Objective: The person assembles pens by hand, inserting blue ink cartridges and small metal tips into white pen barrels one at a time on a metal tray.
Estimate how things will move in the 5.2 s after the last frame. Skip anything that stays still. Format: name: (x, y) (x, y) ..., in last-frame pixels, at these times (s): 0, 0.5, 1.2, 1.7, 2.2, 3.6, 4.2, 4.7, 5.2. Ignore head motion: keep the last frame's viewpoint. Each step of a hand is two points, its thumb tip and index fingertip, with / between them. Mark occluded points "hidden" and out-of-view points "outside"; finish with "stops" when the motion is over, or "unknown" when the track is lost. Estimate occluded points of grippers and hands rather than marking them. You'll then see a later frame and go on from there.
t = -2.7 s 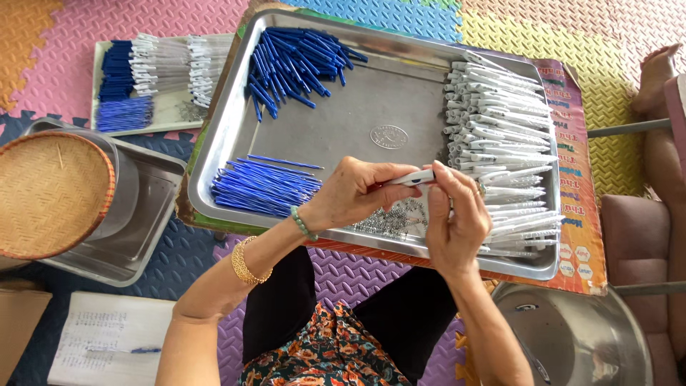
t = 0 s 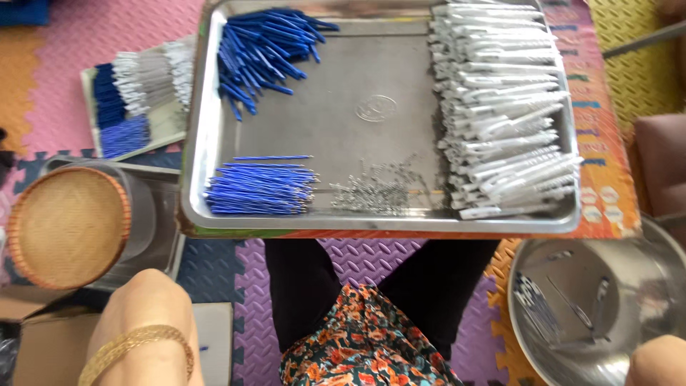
thin blue ink cartridge: (273, 158) (273, 158) (273, 158) (273, 158) (269, 156) (294, 160) (305, 156) (341, 171) (333, 153)
small metal spring: hidden hidden hidden hidden hidden (358, 158) (377, 155) (368, 174) (359, 154)

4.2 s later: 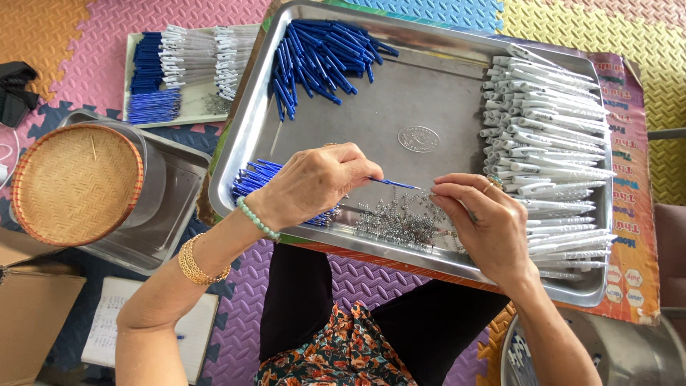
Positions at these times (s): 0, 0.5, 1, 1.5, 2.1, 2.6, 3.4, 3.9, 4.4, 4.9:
thin blue ink cartridge: (383, 181) (414, 204) (409, 182) (400, 169) (393, 172) hidden hidden hidden hidden hidden
small metal spring: (431, 191) (418, 207) (411, 184) (403, 171) (395, 173) hidden hidden hidden hidden hidden
white pen barrel: hidden hidden hidden (530, 186) (437, 193) (400, 193) (284, 82) (333, 272) (358, 368) (378, 327)
dark blue pen plunger: hidden hidden hidden hidden hidden hidden (328, 96) (359, 123) (484, 259) (532, 260)
left hand: (369, 177)/(375, 176) (394, 199)/(405, 197) (384, 186)/(398, 178) (376, 168)/(390, 163) (347, 148)/(375, 164) (434, 170)/(455, 121) (281, 74)/(289, 39) unknown
right hand: (436, 197)/(433, 193) (427, 207)/(427, 197) (548, 201)/(552, 186) (546, 207)/(532, 191) (447, 206)/(446, 186) (400, 198)/(404, 186) (334, 106)/(332, 94) (373, 142)/(371, 133) (474, 256)/(479, 239) (522, 270)/(552, 246)

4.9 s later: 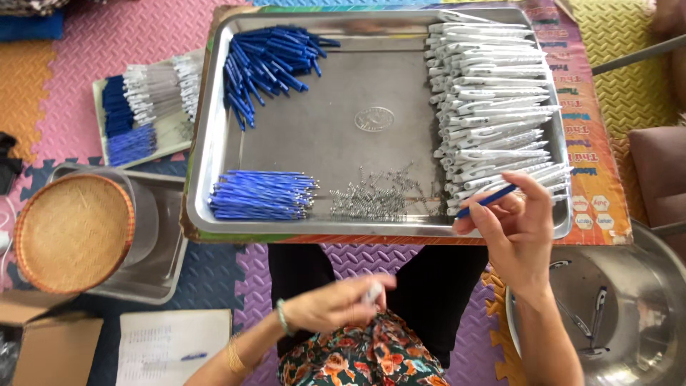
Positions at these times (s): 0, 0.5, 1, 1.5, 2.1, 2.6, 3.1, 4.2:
white pen barrel: (371, 297) (369, 248) (372, 248) (372, 245) (376, 247) (378, 245) stops
dark blue pen plunger: (487, 200) (412, 221) (409, 220) (405, 217) (402, 219) (403, 221) (415, 222) (419, 217)
left hand: (373, 311)/(384, 304) (370, 255)/(386, 231) (367, 249)/(387, 230) (368, 244)/(388, 227) (377, 236)/(397, 219) (380, 237)/(398, 221) (380, 242)/(400, 223) (382, 245)/(402, 219)
right hand: (480, 212)/(500, 184) (413, 223)/(427, 198) (405, 221)/(417, 202) (398, 222)/(418, 197) (406, 213)/(398, 205) (408, 216)/(400, 214) (435, 208)/(432, 208) (448, 197)/(440, 192)

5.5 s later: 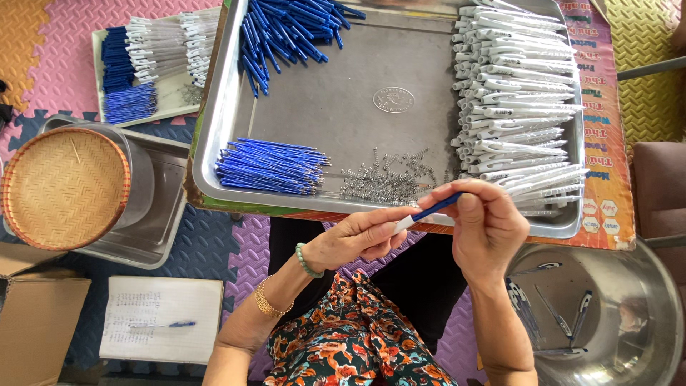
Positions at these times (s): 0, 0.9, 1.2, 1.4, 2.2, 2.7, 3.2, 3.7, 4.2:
dark blue pen plunger: (437, 207) (429, 206) (429, 206) (427, 205) (423, 205) (427, 208) (426, 207) (424, 215) (433, 212)
left hand: (389, 226)/(414, 207) (388, 221)/(415, 209) (388, 222)/(415, 208) (387, 221)/(413, 208) (395, 214)/(423, 202) (397, 217)/(424, 214) (395, 218)/(418, 213) (395, 219)/(420, 215) (400, 215)/(422, 231)
right hand: (470, 196)/(459, 186) (439, 200)/(430, 191) (441, 196)/(433, 186) (436, 199)/(428, 189) (440, 211)/(425, 198) (437, 204)/(428, 195) (431, 203)/(423, 197) (431, 208)/(422, 208) (443, 210)/(428, 206)

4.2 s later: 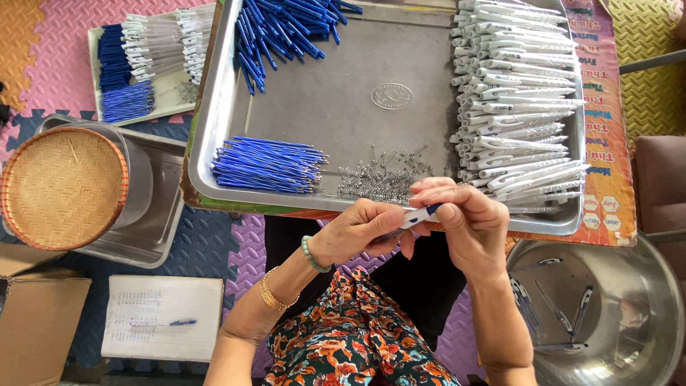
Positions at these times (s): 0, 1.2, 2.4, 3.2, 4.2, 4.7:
white pen barrel: (403, 223) (411, 220) (609, 299) hidden hidden hidden
dark blue pen plunger: (432, 209) (440, 203) (678, 312) hidden hidden hidden
thin blue ink cartridge: hidden hidden hidden hidden (291, 143) (308, 142)
left hand: (399, 212)/(421, 229) (408, 216)/(433, 212) (405, 259)/(425, 235) (250, 98)/(259, 79) (297, 139)/(290, 141) (318, 144)/(322, 140)
right hand: (442, 207)/(427, 204) (453, 219)/(442, 197) (643, 295)/(635, 292) (617, 277)/(631, 262) (353, 182)/(355, 173) (367, 178)/(372, 168)

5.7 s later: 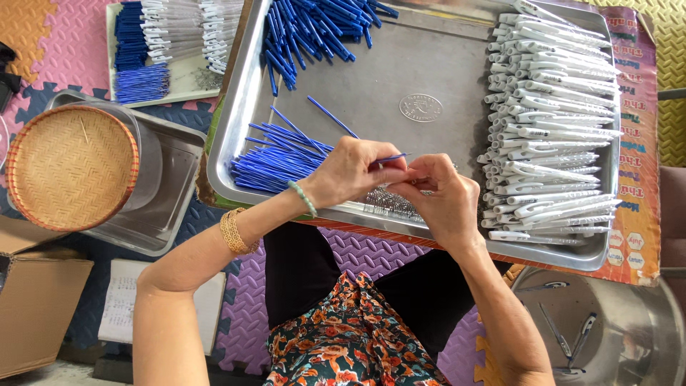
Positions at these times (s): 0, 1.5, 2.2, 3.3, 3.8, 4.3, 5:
thin blue ink cartridge: (386, 160) (394, 177) (429, 169) (397, 142) hidden hidden hidden
small metal spring: (393, 184) (412, 181) (448, 189) (431, 177) hidden hidden hidden
white pen barrel: hidden hidden hidden (456, 197) (380, 155) (247, 149) (295, 179)
left hand: (404, 176)/(404, 169) (393, 178)/(390, 179) (449, 186)/(465, 170) (425, 159)/(432, 133) (389, 168)/(390, 126) (235, 131)/(243, 95) (296, 163)/(308, 136)
right hand: (395, 186)/(413, 166) (418, 187)/(418, 182) (442, 197)/(451, 184) (450, 201)/(446, 184) (382, 171)/(388, 152) (291, 81)/(290, 71) (326, 89)/(328, 82)

